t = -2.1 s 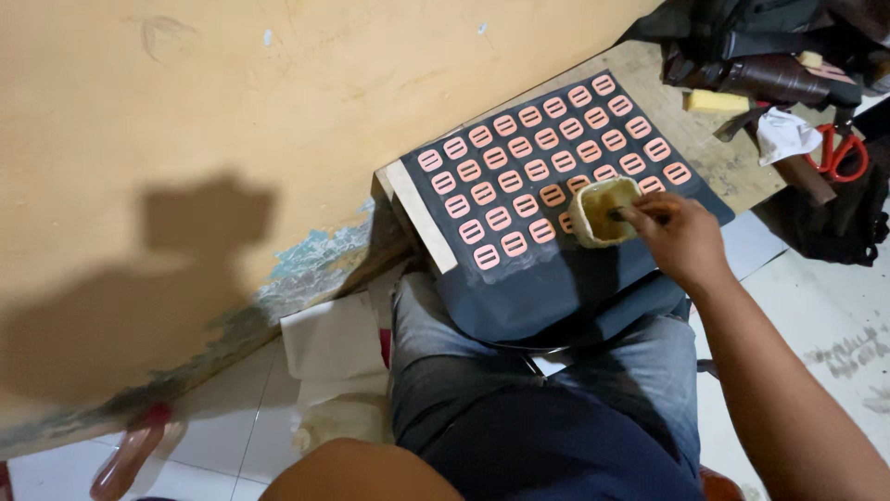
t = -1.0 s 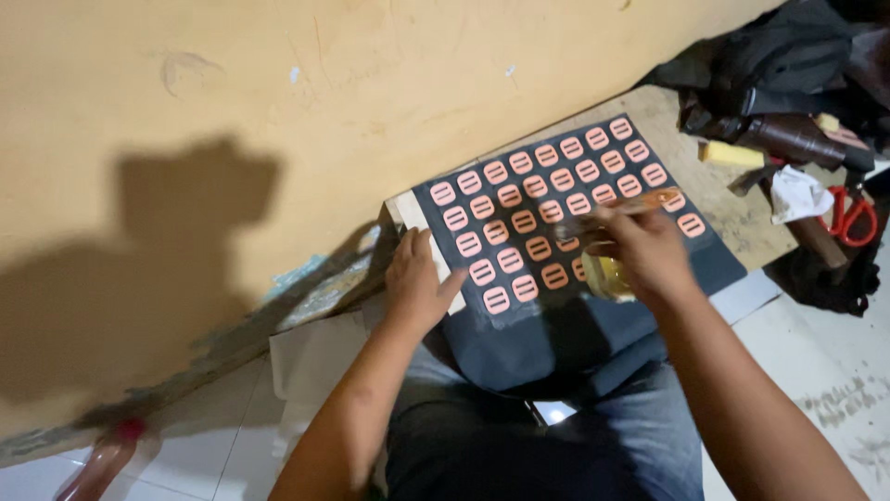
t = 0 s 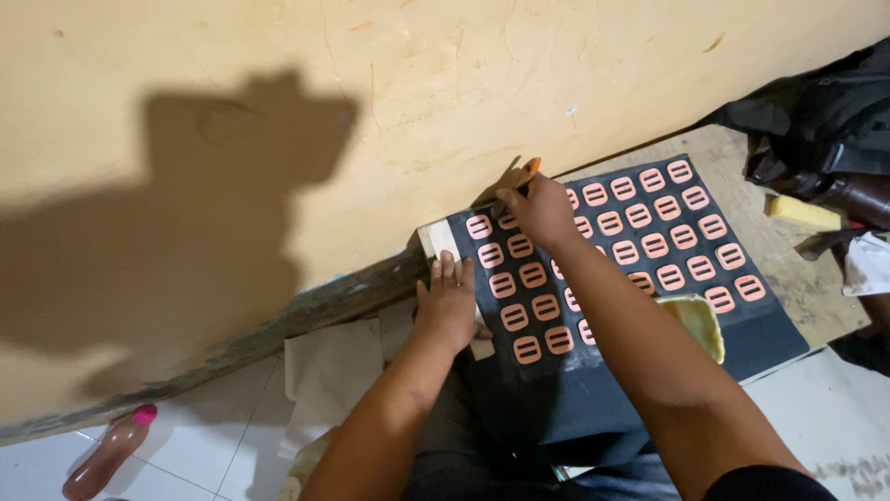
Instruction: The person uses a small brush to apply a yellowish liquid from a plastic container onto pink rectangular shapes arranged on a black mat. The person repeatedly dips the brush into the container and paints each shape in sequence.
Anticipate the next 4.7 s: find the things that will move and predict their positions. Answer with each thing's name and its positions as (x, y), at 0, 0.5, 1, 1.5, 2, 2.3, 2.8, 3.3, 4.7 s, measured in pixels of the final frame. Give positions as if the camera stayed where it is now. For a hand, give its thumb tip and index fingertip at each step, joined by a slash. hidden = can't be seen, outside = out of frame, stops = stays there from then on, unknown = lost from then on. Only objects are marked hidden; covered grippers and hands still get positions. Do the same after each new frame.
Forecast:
small orange-handled brush: (517, 185) (533, 170) (526, 187) (535, 185) (527, 192) (513, 205) (521, 191) (539, 198) (540, 185)
right hand: (500, 190)/(517, 186) (516, 183)/(534, 184) (510, 206)/(520, 200) (519, 198)/(532, 194) (508, 205)/(524, 201) (510, 214)/(513, 206) (510, 207)/(513, 198) (528, 209)/(531, 208) (520, 185)/(523, 199)

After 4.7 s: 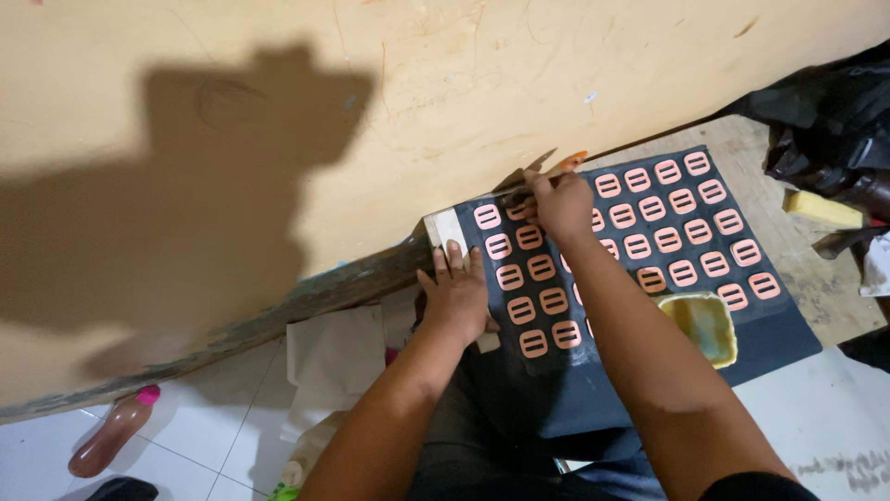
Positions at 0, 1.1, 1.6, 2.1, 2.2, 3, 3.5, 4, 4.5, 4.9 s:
small orange-handled brush: (551, 174) (541, 189) (500, 182) (502, 186) (510, 182) (532, 199) (606, 200) (704, 312) (668, 273) (508, 206)
left hand: (495, 328)/(472, 246) (495, 326)/(471, 244) (484, 315)/(473, 240) (483, 312)/(472, 243) (485, 315)/(472, 245) (495, 325)/(471, 244) (492, 323)/(469, 241) (484, 317)/(462, 236) (490, 320)/(468, 238) (494, 320)/(472, 240)
right hand: (530, 173)/(532, 188) (527, 181)/(523, 196) (481, 188)/(503, 191) (487, 186)/(497, 194) (491, 180)/(499, 189) (512, 206)/(523, 205) (588, 199)/(581, 207) (679, 315)/(696, 311) (655, 283)/(648, 275) (493, 217)/(498, 209)

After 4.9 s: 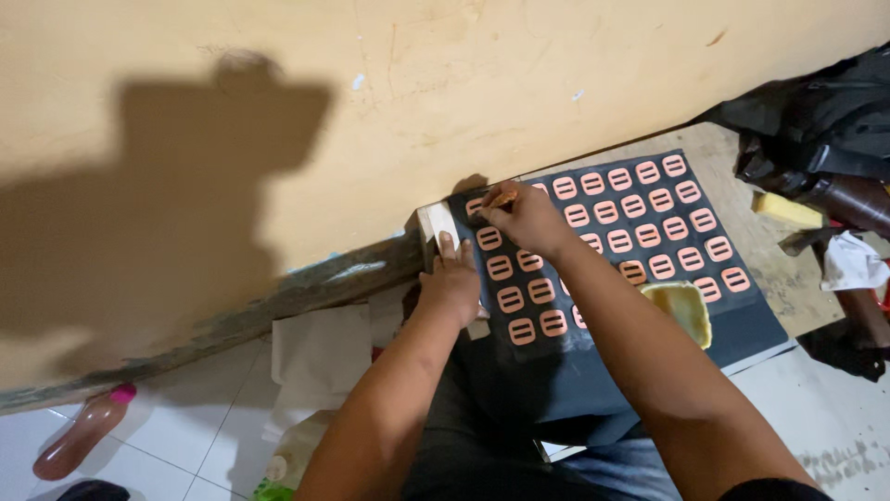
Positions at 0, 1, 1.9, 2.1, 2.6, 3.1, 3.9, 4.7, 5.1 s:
small orange-handled brush: (498, 202) (476, 186) (482, 181) (477, 199) (481, 187) (490, 191) (482, 177) (518, 192) (694, 248)
left hand: (482, 314)/(462, 237) (479, 297)/(466, 234) (482, 313)/(464, 239) (477, 300)/(465, 237) (466, 285)/(464, 236) (470, 296)/(464, 236) (479, 305)/(464, 239) (483, 316)/(464, 238) (479, 314)/(458, 235)
right hand: (483, 213)/(488, 205) (470, 202)/(466, 183) (474, 193)/(476, 181) (472, 214)/(465, 200) (477, 206)/(477, 182) (480, 198)/(486, 192) (477, 195)/(478, 176) (501, 195)/(518, 194) (682, 243)/(688, 239)

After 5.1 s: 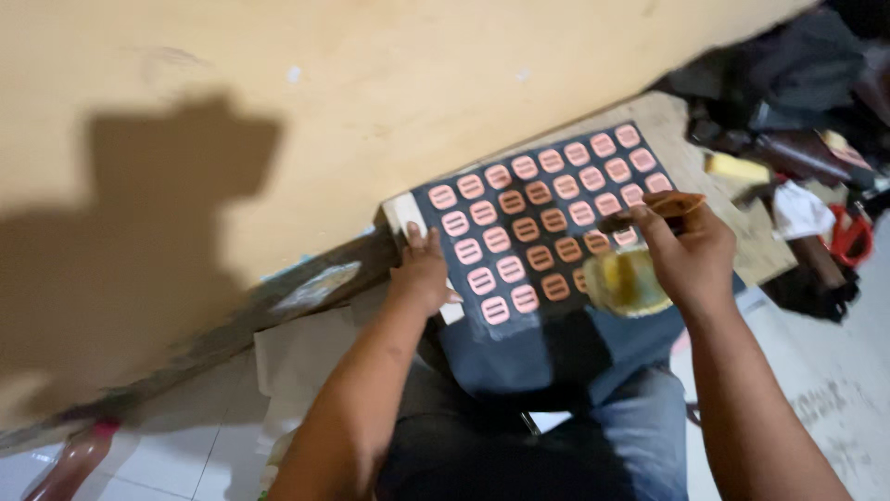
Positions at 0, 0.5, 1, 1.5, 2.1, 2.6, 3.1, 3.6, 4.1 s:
small orange-handled brush: (651, 213) (705, 265) (526, 207) (470, 196) (455, 201) (491, 175) (463, 220) (486, 201) (473, 209)
right hand: (639, 209)/(645, 206) (674, 269)/(690, 258) (509, 209)/(505, 214) (455, 207)/(466, 205) (443, 225)/(461, 220) (468, 190)/(489, 192) (449, 227)/(465, 227) (464, 207)/(478, 210) (455, 217)/(471, 220)

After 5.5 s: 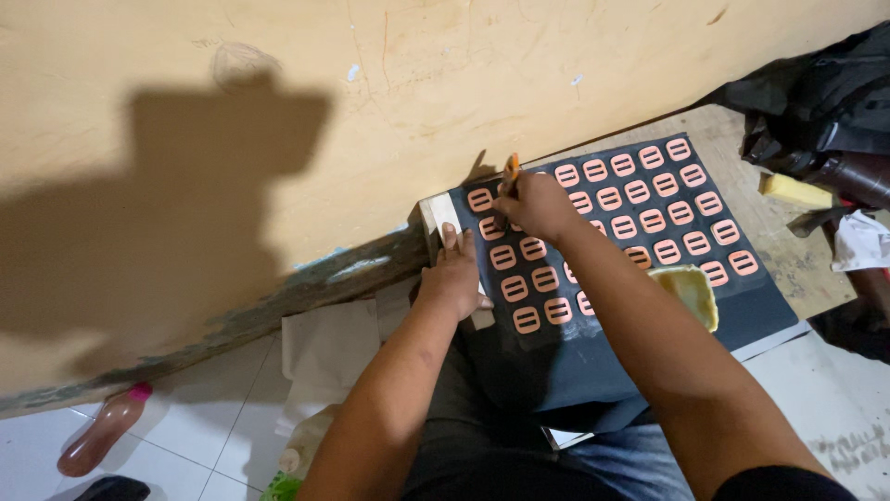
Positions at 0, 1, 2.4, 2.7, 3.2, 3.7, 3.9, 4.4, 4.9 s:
small orange-handled brush: (508, 182) (509, 191) (539, 200) (491, 183) (561, 203) (685, 281) (676, 284) (683, 272) (532, 233)
left hand: (488, 307)/(466, 227) (486, 308)/(465, 228) (483, 308)/(463, 229) (483, 310)/(465, 229) (487, 306)/(461, 227) (483, 274)/(458, 221) (484, 272)/(456, 215) (484, 277)/(471, 261) (481, 286)/(465, 260)
right hand: (493, 205)/(511, 200) (492, 205)/(497, 213) (518, 208)/(522, 212) (477, 201)/(494, 195) (542, 203)/(542, 205) (664, 289)/(673, 282) (652, 288)/(667, 278) (674, 268)/(663, 267) (517, 233)/(520, 242)

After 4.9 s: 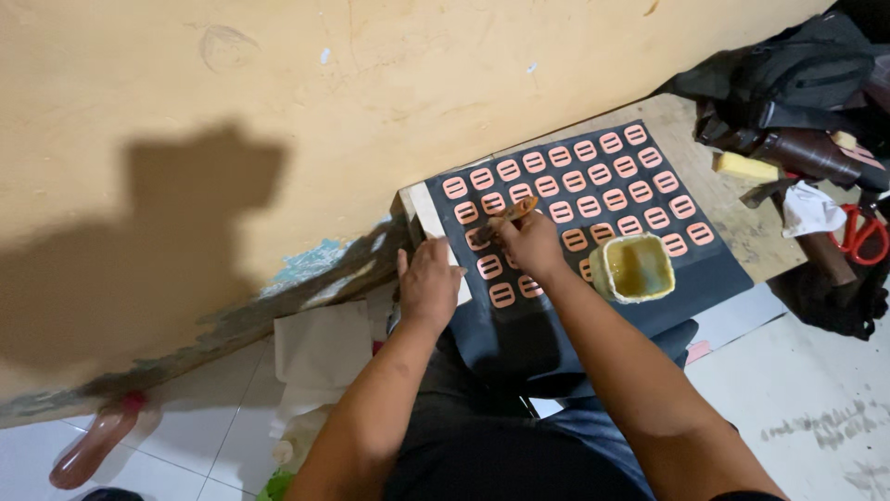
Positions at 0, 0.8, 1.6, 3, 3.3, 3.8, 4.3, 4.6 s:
small orange-handled brush: (508, 218) (496, 188) (470, 223) (465, 213) (488, 209) (503, 216) (501, 229) (508, 228)
right hand: (493, 219)/(497, 228) (481, 194)/(496, 198) (463, 239)/(477, 235) (460, 231)/(464, 222) (481, 221)/(487, 214) (486, 212)/(481, 213) (487, 230)/(486, 229) (495, 224)/(494, 223)

